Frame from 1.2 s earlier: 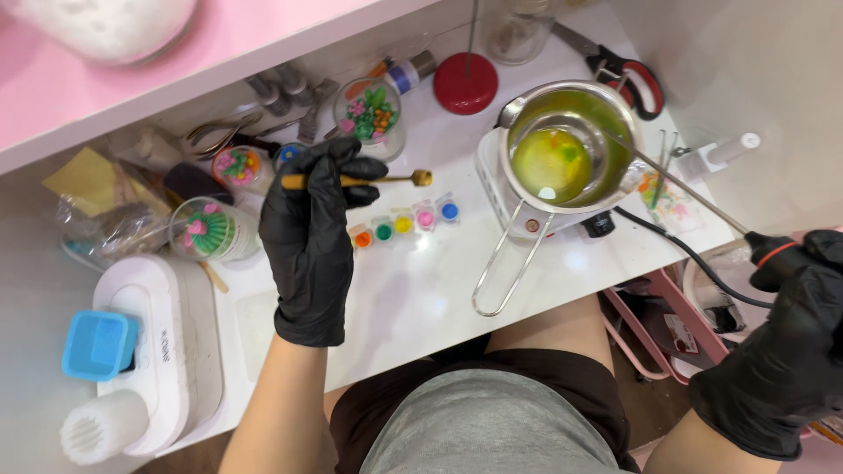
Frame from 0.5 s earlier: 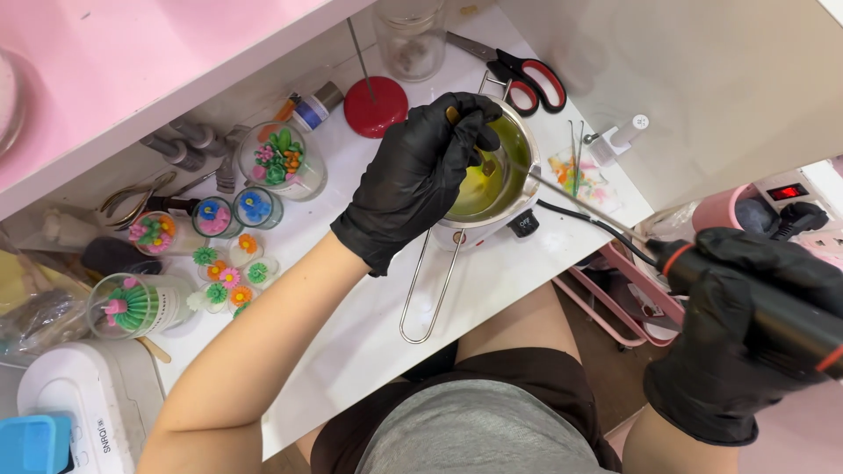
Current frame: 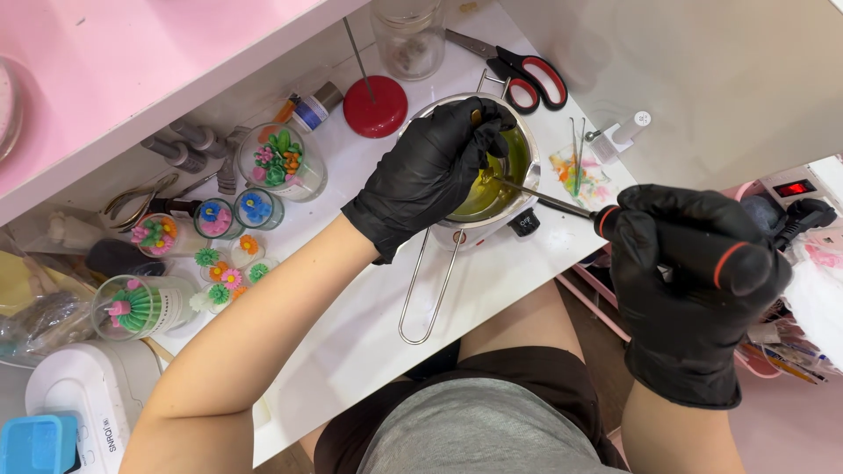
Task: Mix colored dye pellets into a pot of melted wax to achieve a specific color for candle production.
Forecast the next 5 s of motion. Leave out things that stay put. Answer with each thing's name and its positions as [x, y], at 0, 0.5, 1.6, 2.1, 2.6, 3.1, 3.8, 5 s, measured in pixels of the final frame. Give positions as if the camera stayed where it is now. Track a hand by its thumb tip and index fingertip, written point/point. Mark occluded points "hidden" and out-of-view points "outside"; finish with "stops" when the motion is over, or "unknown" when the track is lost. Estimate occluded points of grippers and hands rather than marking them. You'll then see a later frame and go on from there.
small gold spoon: [481, 142] [482, 146] [474, 139] [463, 137] [465, 136] [463, 135] stops
black and red handheld mixer with metal shaft: [639, 234] [625, 215] [667, 212] [639, 210] [623, 206] [621, 200] [626, 205] [633, 203]
left hand: [473, 142]/[502, 111] [472, 141]/[502, 115] [483, 125]/[495, 111] [460, 108]/[479, 92] [460, 103]/[479, 93] [459, 103]/[480, 91] [460, 104]/[479, 91] [452, 99]/[472, 87]
right hand: [631, 217]/[644, 220] [612, 199]/[635, 184] [671, 205]/[678, 206] [637, 190]/[657, 185] [609, 187]/[632, 173] [611, 180]/[633, 176] [615, 189]/[637, 174] [629, 189]/[649, 176]

